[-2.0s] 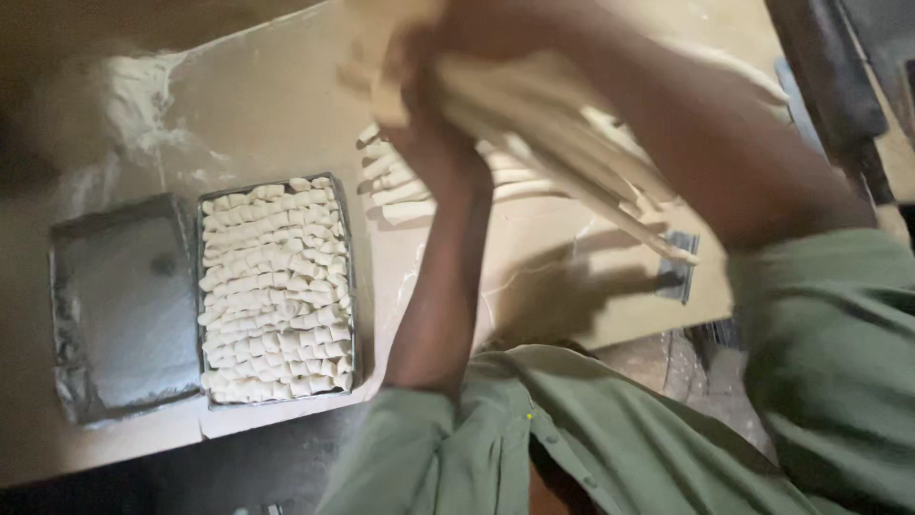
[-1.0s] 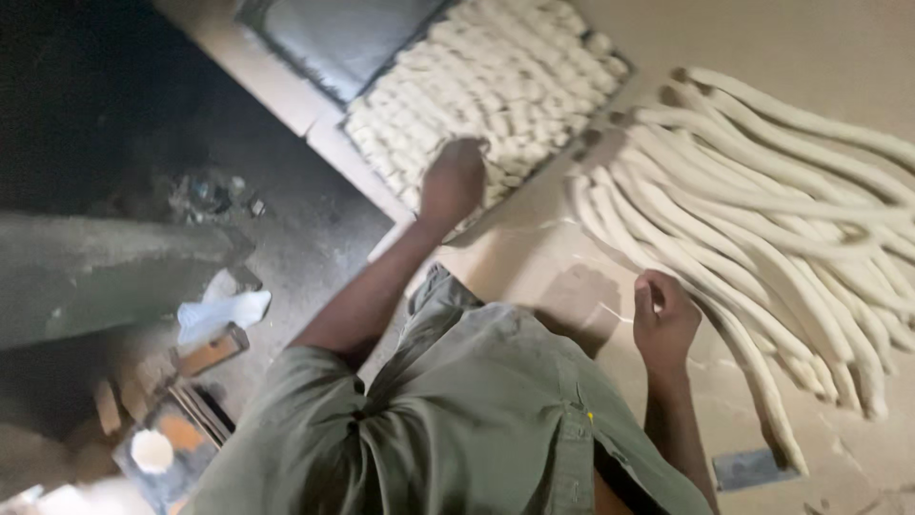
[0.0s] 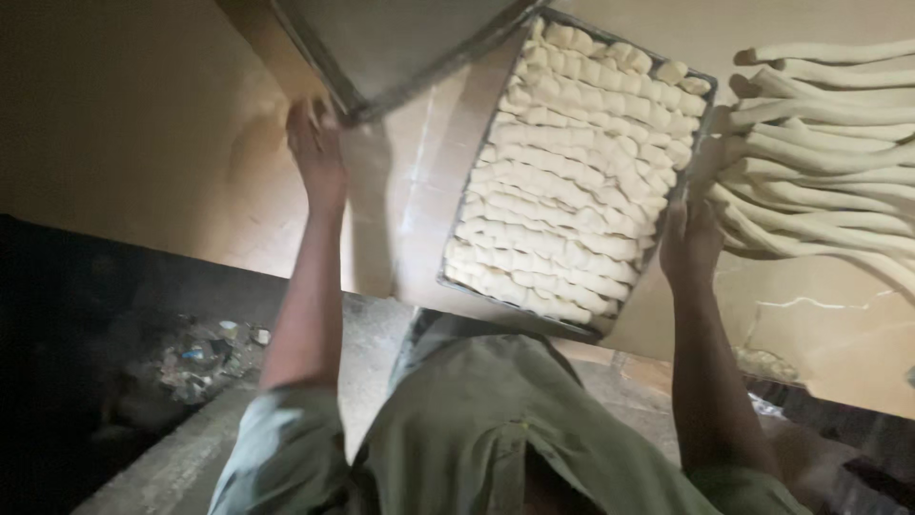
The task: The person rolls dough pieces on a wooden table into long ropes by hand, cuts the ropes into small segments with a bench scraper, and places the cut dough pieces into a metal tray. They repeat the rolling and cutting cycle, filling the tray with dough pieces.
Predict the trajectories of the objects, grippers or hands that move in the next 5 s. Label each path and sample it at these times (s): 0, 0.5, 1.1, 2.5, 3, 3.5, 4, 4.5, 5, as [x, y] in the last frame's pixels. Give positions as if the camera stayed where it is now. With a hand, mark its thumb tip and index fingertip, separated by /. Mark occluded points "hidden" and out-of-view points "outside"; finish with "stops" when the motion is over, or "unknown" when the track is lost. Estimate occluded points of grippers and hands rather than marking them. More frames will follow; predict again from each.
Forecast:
metal tray full of dough pieces: [576, 175] [550, 185] [325, 220] outside outside hidden hidden hidden hidden
dented metal tray with a dark spot: [400, 43] [423, 10] outside outside outside outside outside outside outside
brown cloth cover: hidden hidden hidden hidden outside [18, 75] outside outside hidden
left hand: [331, 117]/[305, 97] [519, 335]/[519, 330] [177, 316]/[181, 301] unknown
right hand: [681, 201]/[680, 207] [679, 78]/[681, 89] [477, 246]/[486, 237] [151, 124]/[198, 85] [187, 114]/[208, 85] [264, 166]/[280, 134] [228, 174]/[237, 148] [183, 219]/[196, 192] [459, 435]/[468, 428]

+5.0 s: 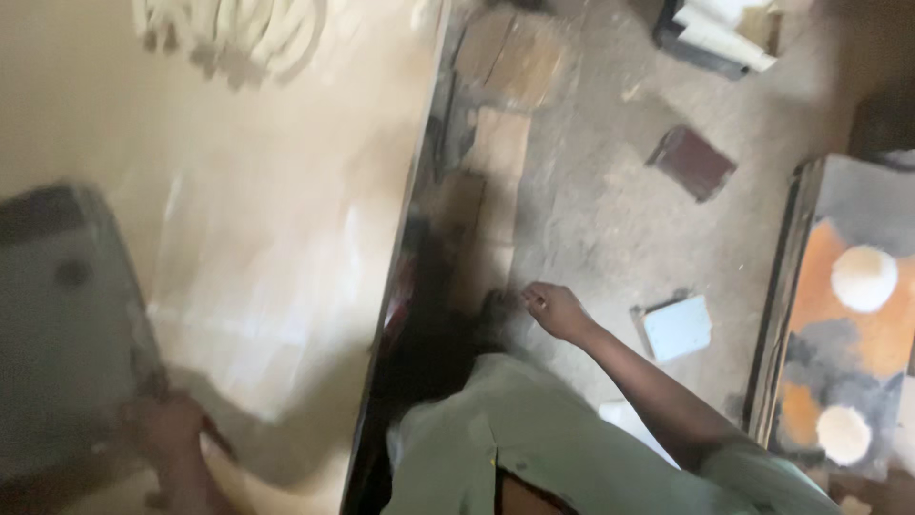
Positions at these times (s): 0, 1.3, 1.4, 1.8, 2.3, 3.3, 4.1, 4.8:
dented metal tray with a dark spot: [64, 329] hidden hidden [179, 226] [252, 326] [232, 357] stops
long dough rope: hidden outside outside outside [305, 22] [363, 21] [377, 55] [409, 5]
right hand: [524, 303]/[522, 293] outside outside outside outside outside outside [277, 172]/[224, 173]

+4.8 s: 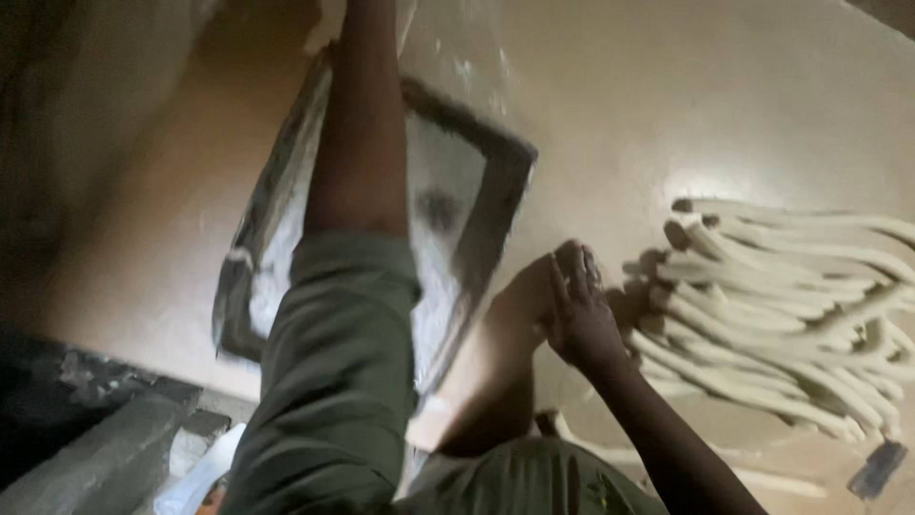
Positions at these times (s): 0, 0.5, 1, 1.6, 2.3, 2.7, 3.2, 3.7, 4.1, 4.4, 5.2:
metal bench scraper: [876, 469] [876, 469] [876, 469] [876, 469] [876, 469] [876, 469] [876, 469] [876, 469] [876, 469] [880, 461] [535, 415]
long dough rope: [686, 469] [686, 469] [686, 469] [656, 482] [695, 441] [686, 449] [655, 483] [704, 429] [655, 456] [655, 450] [663, 466]
right hand: [544, 316]/[555, 259] [544, 329]/[555, 262] [678, 292]/[660, 266] outside/[716, 494] [755, 460]/[805, 450] [671, 409]/[728, 398] outside/[729, 504] [762, 429]/[809, 424] [746, 486]/[773, 477] [833, 419]/[862, 447] [528, 417]/[545, 379]

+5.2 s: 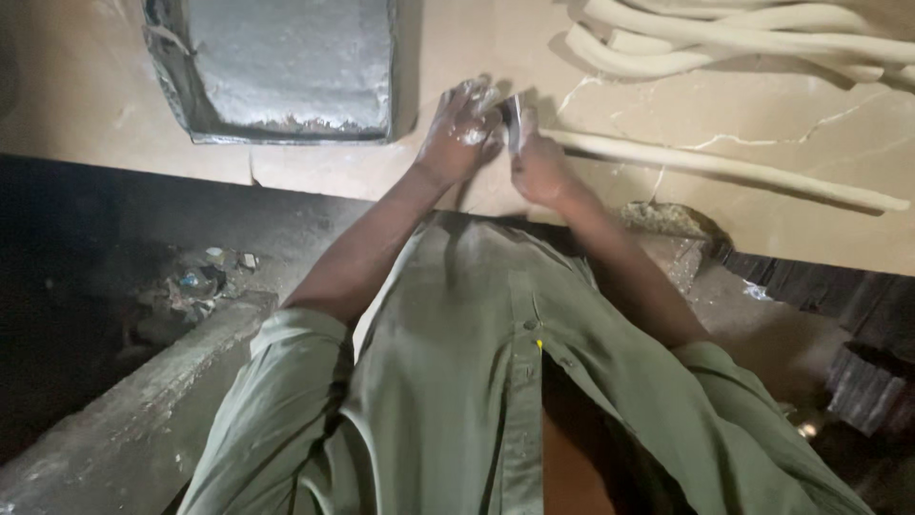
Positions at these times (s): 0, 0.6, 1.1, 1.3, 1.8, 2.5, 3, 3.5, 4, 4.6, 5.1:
dented metal tray with a dark spot: [279, 57] [279, 57] [279, 57] [279, 57] [279, 57] [279, 57] [279, 57] [279, 57] [279, 57] [279, 57] [256, 69]
metal bench scraper: [515, 126] [572, 131] [636, 140] [647, 145] [704, 151] [770, 166] [831, 179] [866, 189] [913, 200] outside [904, 140]
long dough rope: [686, 162] [691, 159] [687, 159] [681, 159] [668, 159] [648, 157] [632, 154] [638, 154] [618, 152] [652, 151] [662, 144]
left hand: [497, 145]/[499, 122] [532, 149]/[542, 119] [571, 161]/[588, 123] [592, 162]/[611, 123] [626, 173]/[644, 137] [684, 177]/[697, 148] [719, 185]/[729, 158] [775, 195]/[792, 164] [805, 200]/[821, 171] [559, 8]/outside [405, 117]/[376, 72]
right hand: [530, 170]/[541, 124] [570, 170]/[592, 126] [610, 173]/[630, 147] [630, 169]/[653, 132] [666, 186]/[679, 163] [721, 197]/[733, 178] [768, 195]/[794, 169] [801, 209]/[803, 206] [843, 222]/[875, 200] [910, 187]/[911, 204] [881, 178]/[879, 175]

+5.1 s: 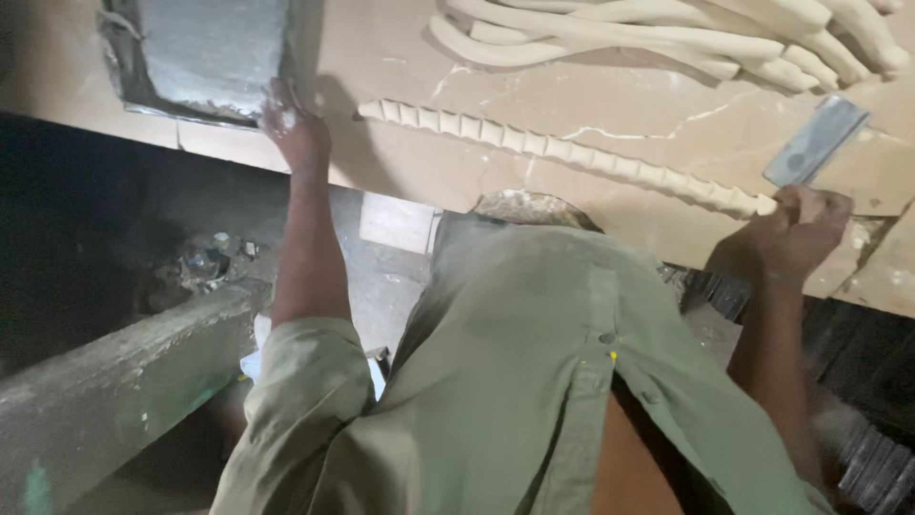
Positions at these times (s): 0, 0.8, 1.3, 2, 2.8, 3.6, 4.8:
dented metal tray with a dark spot: [200, 50] [265, 20] stops
long dough rope: [572, 152] [424, 96] [253, 119] [238, 101] stops
segmented dough strip: hidden [678, 188] [678, 188] [678, 188] [301, 84] [240, 83] [240, 83]
long dough rope: hidden hidden hidden hidden hidden [520, 66] [564, 114]
left hand: [305, 97]/[269, 50] [405, 99]/[411, 64] [228, 126]/[213, 95] [573, 193]/[587, 142] [274, 93]/[284, 96] [494, 132]/[503, 98] [558, 97]/[565, 48]
right hand: [797, 205]/[797, 202] [443, 118]/[459, 93] [293, 151]/[294, 119] [642, 209]/[661, 192] [328, 95]/[310, 65] [665, 190]/[716, 176] [601, 86]/[637, 54]

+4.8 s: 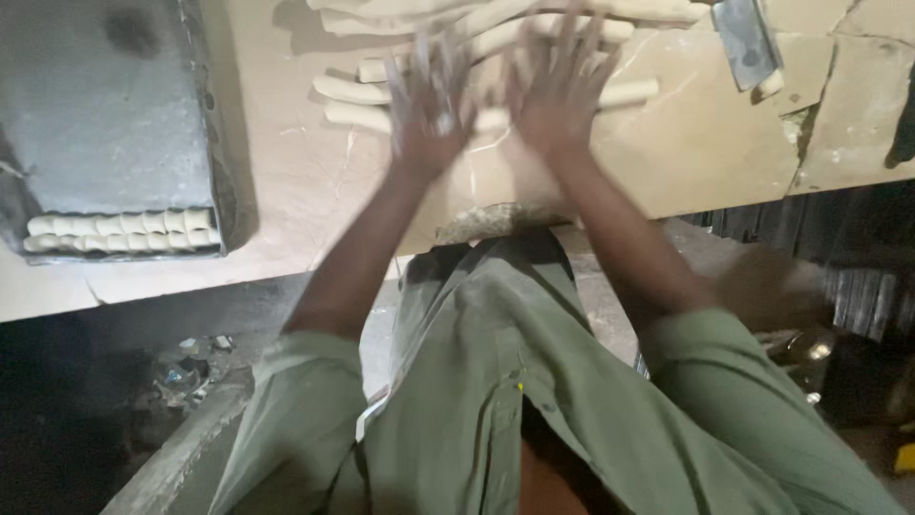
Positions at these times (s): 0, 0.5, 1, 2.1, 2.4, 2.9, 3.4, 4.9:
metal bench scraper: [746, 40] [746, 40] [746, 40] [520, 150] [362, 168] [415, 144] [462, 140] [593, 142]
long dough rope: [490, 117] [514, 192] [491, 118] [486, 148] [496, 153] [491, 152] [511, 151] [488, 153]
left hand: [476, 102]/[463, 49] [449, 243]/[448, 197] [373, 100]/[331, 55] [353, 178]/[343, 152] [358, 185]/[349, 159] [384, 174]/[381, 140] [422, 172]/[418, 135] [543, 173]/[544, 135]
right hand: [516, 74]/[538, 27] [579, 217]/[597, 184] [592, 85]/[629, 54] [525, 184]/[524, 168] [390, 204]/[391, 159] [430, 178]/[441, 128] [467, 173]/[489, 119] [585, 175]/[602, 130]

